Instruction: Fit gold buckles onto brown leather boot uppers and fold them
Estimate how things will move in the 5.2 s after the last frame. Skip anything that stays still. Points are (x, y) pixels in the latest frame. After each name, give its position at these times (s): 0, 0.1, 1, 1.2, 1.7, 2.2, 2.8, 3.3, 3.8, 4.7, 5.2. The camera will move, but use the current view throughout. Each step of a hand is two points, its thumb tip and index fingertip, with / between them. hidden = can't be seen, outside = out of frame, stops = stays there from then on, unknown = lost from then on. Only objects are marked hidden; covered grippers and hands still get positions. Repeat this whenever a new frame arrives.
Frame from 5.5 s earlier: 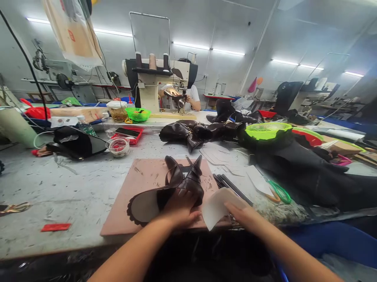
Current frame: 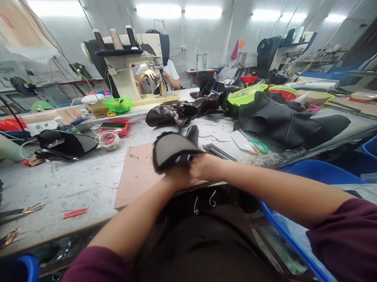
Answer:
brown leather boot upper: (178, 149) (168, 153) (168, 141) (167, 146) (172, 144) (167, 157) (162, 167) (162, 167) (162, 167) (164, 174) (175, 195)
black reinforcement strip: hidden hidden hidden hidden hidden hidden (209, 152) (187, 183) (187, 187) (161, 212) (144, 207)
left hand: (197, 174)/(193, 166) (194, 165)/(191, 158) unknown
right hand: (193, 173)/(193, 177) (185, 170)/(184, 174) (182, 173)/(183, 146) (189, 166)/(186, 148) (186, 167)/(195, 148) (182, 165)/(175, 158) (210, 153)/(210, 154) (191, 180)/(187, 181) (190, 180)/(187, 185) (172, 150)/(162, 155) (182, 203)/(182, 203)

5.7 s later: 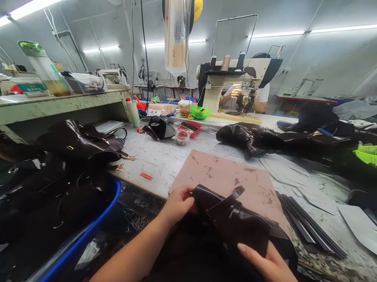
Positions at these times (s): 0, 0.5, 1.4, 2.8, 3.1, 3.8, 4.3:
brown leather boot upper: (236, 222) (237, 219) (240, 210) (236, 173) (244, 195) (241, 205) (246, 208)
left hand: (198, 199)/(201, 193) (204, 187)/(198, 191) (236, 213)/(232, 206) unknown
right hand: (240, 239)/(233, 234) (244, 237)/(239, 228) (252, 229)/(245, 219) (296, 210)/(284, 188) (284, 206)/(274, 201) (360, 221)/(351, 218) (376, 235)/(351, 212)

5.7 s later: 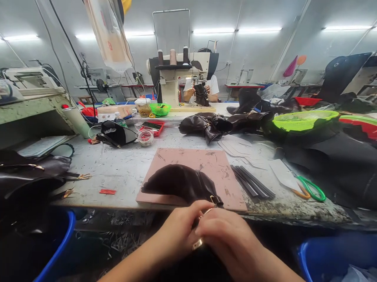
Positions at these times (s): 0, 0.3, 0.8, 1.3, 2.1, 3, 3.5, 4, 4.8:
brown leather boot upper: (187, 189) (186, 193) (190, 198) (193, 197) (192, 197) (194, 196) (196, 198) (196, 196) (197, 200)
left hand: (207, 230)/(214, 217) (207, 237)/(219, 229) (210, 240)/(211, 235) (213, 248)/(211, 244) (212, 251)/(205, 247) (212, 238)/(205, 234) (219, 242)/(212, 240) (221, 240)/(214, 234) (214, 257)/(210, 254)
right hand: (206, 237)/(197, 240) (219, 250)/(215, 261) (233, 223)/(222, 217) (218, 221)/(211, 226) (222, 237)/(206, 234) (226, 255)/(214, 255) (223, 250)/(227, 256) (224, 243)/(229, 249) (227, 246)/(219, 246)

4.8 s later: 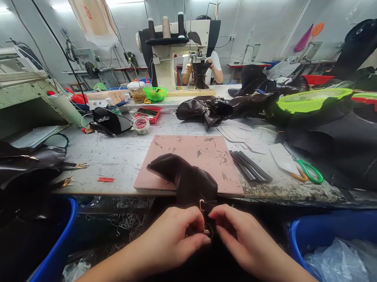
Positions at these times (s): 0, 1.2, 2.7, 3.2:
left hand: (206, 239)/(203, 236) (209, 233)/(206, 220) (208, 220)/(205, 229) (201, 208)/(199, 219)
right hand: (220, 228)/(212, 228) (211, 232)/(209, 226) (216, 225)/(211, 229) (209, 227)/(207, 247)

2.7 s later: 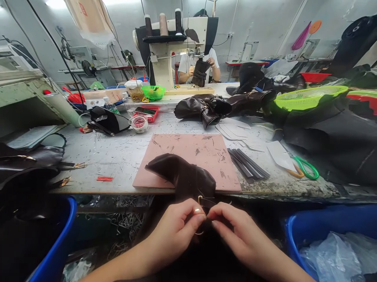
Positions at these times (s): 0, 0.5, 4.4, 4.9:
brown leather boot upper: (190, 183) (188, 183) (210, 133) (210, 133)
black fabric lining piece: hidden hidden (281, 158) (244, 160)
left hand: (205, 216)/(202, 225) (199, 204)/(197, 216) unknown
right hand: (213, 221)/(208, 225) (206, 222)/(204, 242) (259, 182)/(253, 185) (234, 199)/(240, 163)

